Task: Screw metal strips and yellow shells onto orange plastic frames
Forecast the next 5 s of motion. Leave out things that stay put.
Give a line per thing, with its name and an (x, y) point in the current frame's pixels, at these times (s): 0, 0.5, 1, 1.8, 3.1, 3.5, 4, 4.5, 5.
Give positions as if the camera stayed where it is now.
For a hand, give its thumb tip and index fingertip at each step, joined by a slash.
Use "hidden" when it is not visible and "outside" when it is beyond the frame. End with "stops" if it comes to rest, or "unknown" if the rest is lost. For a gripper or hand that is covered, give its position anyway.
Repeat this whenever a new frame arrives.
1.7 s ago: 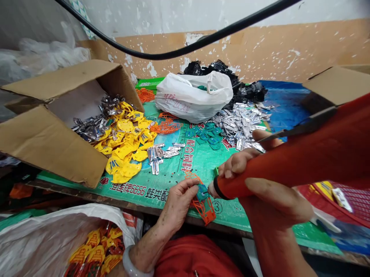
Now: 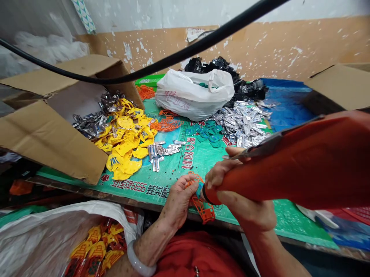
orange electric screwdriver: hidden (303, 133) (302, 103) (301, 57) stops
orange plastic frame with teal insert: (201, 199) (199, 192) (192, 196) (182, 189) (186, 196) (177, 183) (175, 175) (178, 172) (171, 165)
silver metal strip: hidden hidden hidden hidden hidden (170, 147) (177, 158) (178, 166) (174, 166)
yellow plastic shell: (140, 152) (140, 152) (140, 152) (140, 152) (152, 161) (143, 175) stops
left hand: (202, 182)/(199, 177) (198, 183)/(195, 170) (191, 185)/(194, 174) (181, 179)/(184, 170) (187, 182)/(189, 178) (175, 171)/(178, 164) (173, 164)/(176, 159) (171, 165)/(174, 159) (164, 162)/(162, 157)
right hand: (218, 188)/(227, 161) (250, 152)/(265, 142) unknown

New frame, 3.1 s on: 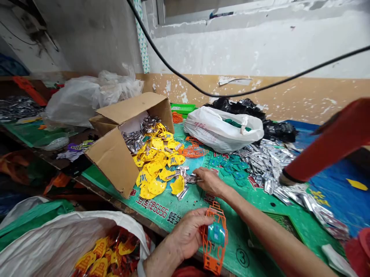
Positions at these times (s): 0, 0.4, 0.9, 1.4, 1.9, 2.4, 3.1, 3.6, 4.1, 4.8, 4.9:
orange plastic frame with teal insert: (214, 237) (206, 218) (205, 209) (206, 206) (200, 196) (196, 188) (200, 197) (209, 196) (220, 197) stops
silver metal strip: hidden (197, 176) (208, 191) (209, 200) (205, 199) (205, 195) (211, 194) (215, 205) (220, 205) (221, 211) (221, 211)
yellow plastic shell: (178, 185) (169, 198) stops
left hand: (217, 221)/(218, 215) (205, 205)/(207, 197) (204, 197)/(207, 191) (201, 196)/(203, 190) (193, 191)/(193, 186) (195, 190)/(193, 186) (199, 196)/(194, 190) (193, 194)/(194, 189) (218, 208)/(225, 201) (215, 217)/(225, 208) (214, 218)/(225, 209)
right hand: (193, 181)/(190, 176) (196, 179)/(196, 180) (210, 196)/(207, 179) (212, 197)/(218, 196) (206, 200)/(209, 200) (207, 197)/(211, 198) (218, 194)/(216, 187) (218, 207)/(217, 205) (225, 208)/(224, 206) (231, 216)/(230, 214) (233, 217)/(231, 212)

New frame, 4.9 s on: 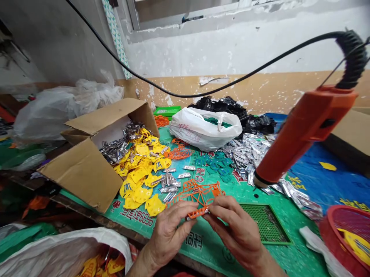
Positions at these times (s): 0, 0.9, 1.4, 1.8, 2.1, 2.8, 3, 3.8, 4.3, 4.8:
orange electric screwdriver: (299, 137) (299, 137) (299, 137) (299, 137) (299, 137) (299, 137) (299, 137) (299, 137) (299, 137) (268, 132)
orange plastic frame with teal insert: (197, 196) (193, 197) (194, 196) (193, 196) (198, 192) (193, 194) (193, 195) (193, 229) (196, 240) (207, 236)
silver metal strip: (198, 213) (194, 218) (192, 218) (193, 218) (199, 211) (194, 213) (194, 213) (197, 224) (199, 229) (210, 228)
left hand: (193, 220)/(202, 210) (189, 220)/(195, 212) (190, 219)/(197, 215) (189, 216)/(197, 213) (191, 214)/(195, 209) (185, 214)/(188, 208) (185, 214)/(187, 204) (199, 238)/(202, 249) (206, 236)/(207, 247) (213, 237)/(216, 241)
right hand: (209, 217)/(205, 212) (206, 217)/(200, 214) (207, 219)/(200, 216) (208, 215)/(200, 212) (213, 211)/(206, 205) (209, 211)/(201, 204) (207, 212)/(201, 210) (192, 238)/(197, 239) (200, 234)/(198, 219) (238, 154)/(250, 125)

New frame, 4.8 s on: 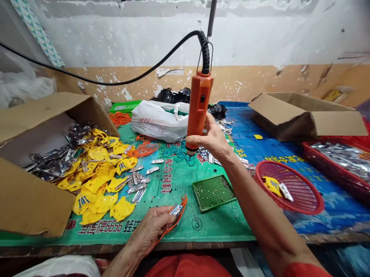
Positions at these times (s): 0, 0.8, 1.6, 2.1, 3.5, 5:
orange electric screwdriver: (198, 112) (227, 149) (226, 152) (229, 149) (235, 152) (248, 145)
orange plastic frame with teal insert: (175, 218) (177, 211) (178, 211) (179, 210) (176, 217) (178, 211)
silver metal strip: (176, 210) (177, 205) (178, 204) stops
left hand: (179, 216)/(183, 219) (180, 211)/(182, 215) (182, 210)/(180, 217) (184, 210)/(185, 214) (184, 211)/(182, 215) (183, 210)/(185, 210)
right hand: (186, 137)/(195, 111) (200, 158)/(205, 148) (199, 162)/(204, 153) (201, 160)/(206, 157) (180, 181)/(186, 177) (203, 164)/(210, 159)

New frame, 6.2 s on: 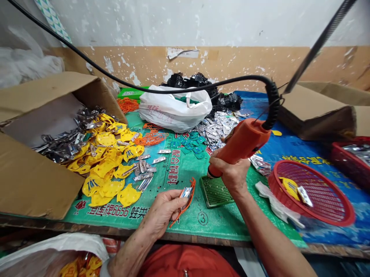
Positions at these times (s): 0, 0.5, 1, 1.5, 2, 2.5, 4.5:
orange plastic frame with teal insert: (186, 201) (187, 202) (190, 200) (195, 205) (196, 210) (197, 210) (194, 211)
silver metal strip: (186, 193) (183, 195) (190, 195) (193, 197) (195, 200) (197, 201) (192, 201)
left hand: (192, 197)/(193, 198) (188, 196)/(188, 200) (191, 197)/(195, 198) (194, 195)/(196, 197) (197, 201)/(196, 202) (200, 203)/(201, 203) (197, 197)/(197, 204)
right hand: (210, 158)/(216, 156) (212, 157)/(217, 156) (227, 161)/(236, 140) (220, 170)/(229, 143) (215, 179)/(219, 147) (212, 184)/(215, 150) (201, 211)/(210, 172)

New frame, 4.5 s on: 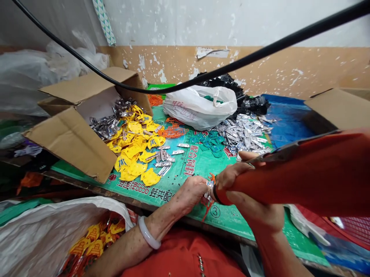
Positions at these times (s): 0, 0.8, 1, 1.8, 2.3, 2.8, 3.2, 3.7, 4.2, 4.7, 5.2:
orange electric screwdriver: hidden (294, 131) (294, 127) (274, 103) stops
orange plastic frame with teal insert: (210, 199) (208, 186) (209, 186) (201, 177) (182, 189) (178, 191) (193, 182) (189, 178) (193, 178) (193, 177) (197, 177)
silver metal strip: (209, 190) (204, 187) (201, 180) (189, 178) (183, 183) (177, 188) hidden hidden hidden hidden hidden
silver metal strip: hidden hidden hidden hidden hidden hidden hidden hidden (217, 163) (215, 161) (246, 176)
left hand: (215, 188)/(213, 194) (210, 182)/(206, 181) (203, 176)/(200, 175) (194, 176)/(193, 174) (184, 197)/(185, 177) (173, 193)/(175, 194) (188, 186)/(189, 187) (187, 180)/(187, 178) (190, 180)/(189, 179) (189, 179)/(188, 177) (190, 177)/(190, 177)

